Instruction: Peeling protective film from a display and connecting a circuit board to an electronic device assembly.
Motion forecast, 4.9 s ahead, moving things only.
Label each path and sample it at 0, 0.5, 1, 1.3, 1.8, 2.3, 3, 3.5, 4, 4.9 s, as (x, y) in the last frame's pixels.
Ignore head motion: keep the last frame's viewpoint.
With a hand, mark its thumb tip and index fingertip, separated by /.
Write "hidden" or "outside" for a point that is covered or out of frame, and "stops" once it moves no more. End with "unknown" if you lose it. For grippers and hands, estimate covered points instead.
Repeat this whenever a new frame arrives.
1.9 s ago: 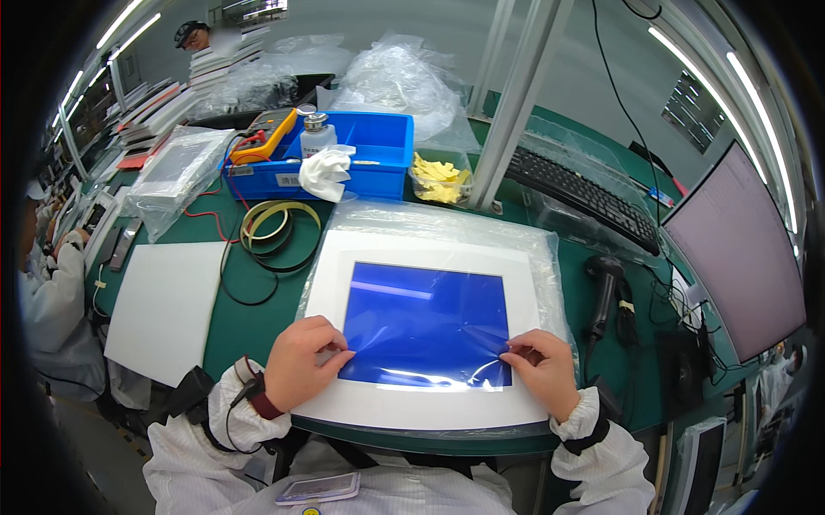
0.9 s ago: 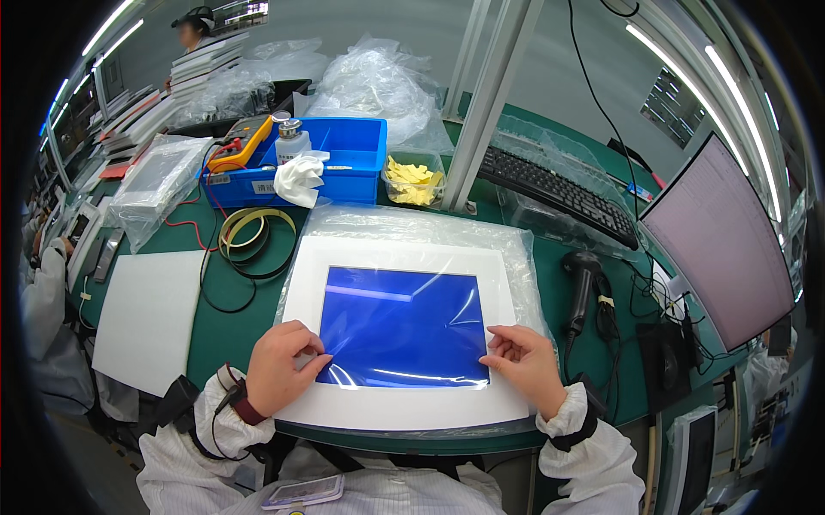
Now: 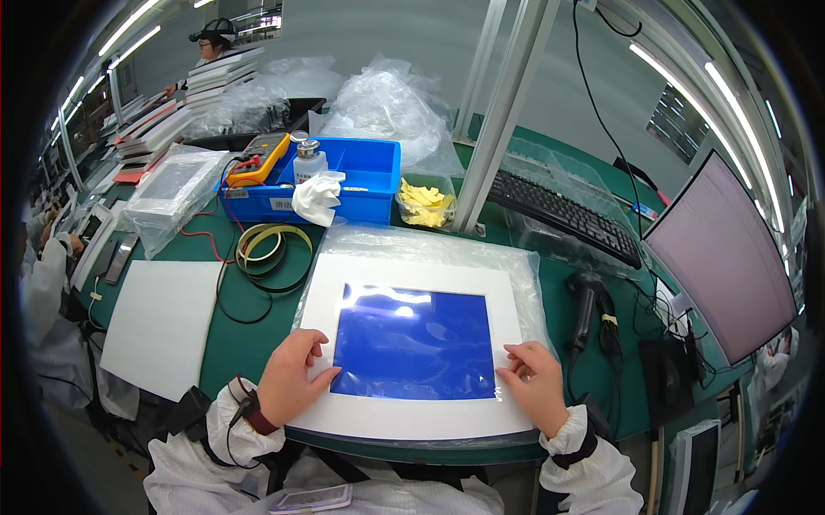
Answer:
clear protective film: (416, 342) (414, 340) (416, 335) (418, 336) (417, 347) (416, 345) (415, 342) (413, 341) (472, 286) hidden
white-framed display panel: (416, 345) (416, 345) (416, 345) (416, 345) (416, 345) (416, 345) (411, 342) (412, 343) (454, 296) (340, 279)
left hand: (334, 371)/(324, 345) (373, 426)/(380, 366) (384, 420)/(405, 364) (388, 390)/(406, 340) (375, 345)/(382, 297) (345, 320)/(343, 279) (305, 386)/(298, 376) (317, 365)/(311, 379) (353, 273)/(382, 291) (321, 350)/(338, 364)
right hand: (499, 373)/(505, 349) (451, 429)/(450, 383) (429, 424)/(429, 371) (434, 391)/(434, 342) (463, 354)/(469, 312) (491, 329)/(500, 297) (466, 439)/(463, 411) (459, 438)/(461, 411) (536, 370)/(549, 355) (508, 227)/(505, 220)

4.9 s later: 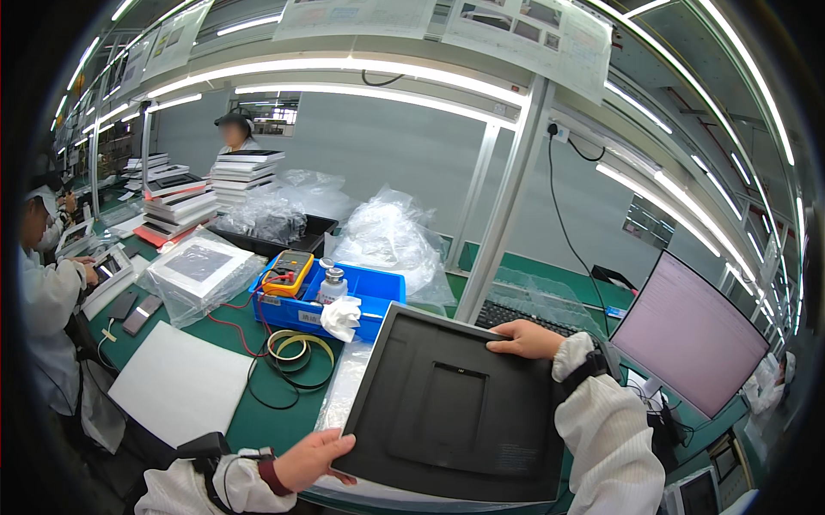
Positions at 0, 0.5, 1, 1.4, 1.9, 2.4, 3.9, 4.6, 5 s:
white-framed display panel: (362, 384) (343, 410) (335, 408) (335, 408) (335, 408) (335, 408) (335, 388) (525, 400) (464, 489)
black plastic back cover: (458, 407) (423, 429) (423, 429) (423, 429) (423, 429) (423, 429) (411, 429) (425, 413) (461, 410)
left hand: (349, 434)/(359, 447) (346, 463)/(332, 441) (316, 451)/(315, 433) (313, 454)/(315, 437) (286, 461)/(284, 447) (309, 446)/(312, 439) (330, 430)/(331, 408) (338, 389)/(355, 378) (361, 394)/(377, 378)
right hand: (491, 348)/(488, 342) (439, 383)/(441, 376) outside outside outside outside (420, 376)/(428, 372) (430, 424)/(430, 380) (481, 463)/(476, 442)

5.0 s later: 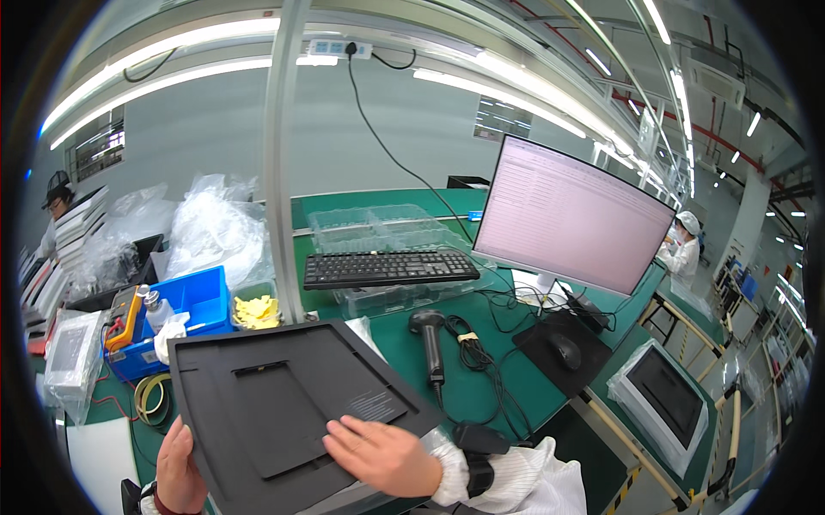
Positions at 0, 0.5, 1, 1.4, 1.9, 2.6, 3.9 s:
white-framed display panel: (343, 497) (304, 428) (286, 447) (277, 443) (273, 444) (275, 437) (275, 437)
black plastic back cover: (294, 409) (377, 263) (333, 257) (311, 266) stops
long black tape strip with yellow backing: (152, 382) (152, 382) (152, 382) (152, 382) (152, 382) (164, 382) (66, 344)
left hand: (186, 433)/(203, 404) (225, 467)/(213, 453) (212, 492)/(209, 480) (213, 494)/(209, 480) (212, 487)/(205, 472) (162, 387)/(154, 383) unknown
right hand: (354, 455)/(332, 437) (446, 317)/(448, 306) (412, 279)/(410, 264) (384, 271)/(380, 258) (382, 272)/(378, 261) (446, 267)/(444, 251) (320, 410)/(313, 404)

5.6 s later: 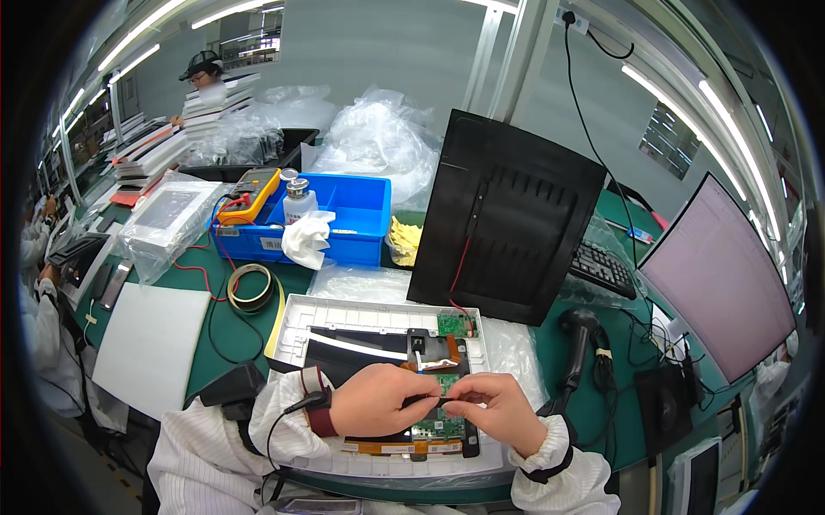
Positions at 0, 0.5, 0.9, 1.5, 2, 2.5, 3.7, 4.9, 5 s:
long black tape strip with yellow backing: (322, 397) (326, 394) (301, 387) (271, 340) (309, 372) (310, 375) (311, 380) (317, 381) (324, 390)
small piece of black tape: hidden hidden (435, 410) (429, 413) (426, 421) (423, 414) (427, 409) (470, 362) (463, 367)
left hand: (431, 406)/(433, 400) (428, 410)/(427, 407) (419, 378)/(414, 390) (410, 416)/(413, 409) (416, 423)/(417, 419) (417, 419)/(418, 416) (417, 417)/(417, 413) (410, 255)/(416, 250) (423, 314)/(433, 302)
right hand: (447, 406)/(446, 399) (438, 412)/(439, 405) (445, 409)/(446, 409) (437, 415)/(428, 407) (430, 424)/(423, 416) (430, 417)/(432, 410) (433, 416)/(431, 412) (481, 361)/(471, 363) (477, 366)/(468, 368)

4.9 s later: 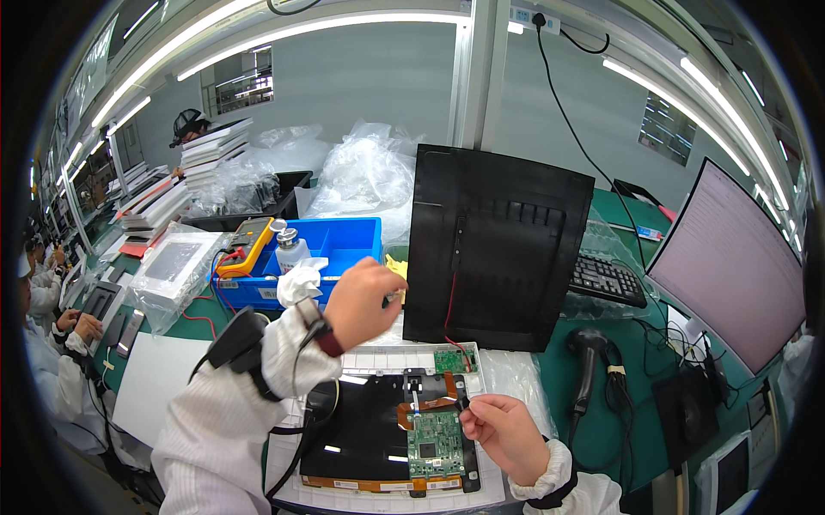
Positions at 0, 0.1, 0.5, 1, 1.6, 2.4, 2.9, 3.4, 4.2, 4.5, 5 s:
long black tape strip with yellow backing: (309, 431) (310, 442) (308, 390) (311, 402) (316, 399) (321, 387) (340, 363) stops
small piece of black tape: (463, 404) (456, 410) (433, 430) (425, 434) (436, 406) (456, 365) (445, 368) (444, 371) (444, 370) (445, 370) (451, 372)
left hand: (395, 300)/(400, 294) (408, 361)/(416, 349) (412, 437)/(414, 429) (413, 445)/(415, 433) (415, 422)/(422, 411) (404, 384)/(415, 368) (422, 383)/(432, 377) (422, 384)/(432, 378) (421, 384)/(433, 377) (425, 385)/(436, 375) (441, 393)/(443, 373)
right hand: (475, 403)/(464, 405) (470, 408)/(461, 411) (453, 427)/(438, 433) (437, 432)/(438, 419) (451, 404)/(451, 397) (461, 367)/(468, 364) (452, 367)/(458, 366) stops

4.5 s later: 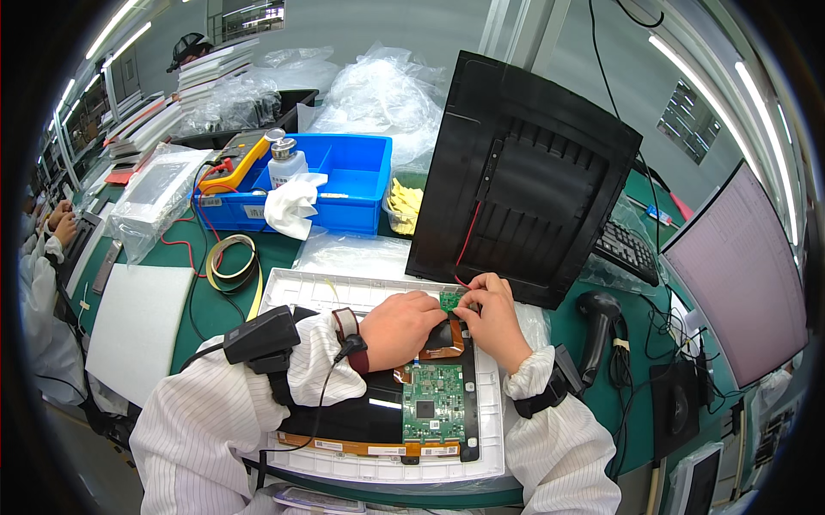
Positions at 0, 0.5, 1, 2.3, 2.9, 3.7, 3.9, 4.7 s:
long black tape strip with yellow backing: (334, 294) (337, 290) (340, 291) (310, 349) (320, 383) (232, 318) (240, 293) (240, 293)
small piece of black tape: hidden hidden hidden hidden hidden (409, 401) (420, 406) (403, 426)
left hand: (428, 330)/(441, 319) (446, 341)/(449, 318) (436, 338)/(445, 314) (337, 365)/(341, 356) (395, 394)/(393, 389) (339, 295)/(334, 306) (347, 325)/(350, 300) (389, 434)/(397, 428)
right hand: (458, 311)/(463, 308) (463, 310)/(468, 307) (479, 327)/(466, 313) (448, 346)/(440, 322) (408, 395)/(410, 381) (415, 404)/(413, 397) (422, 406)/(415, 402) (407, 431)/(404, 424)

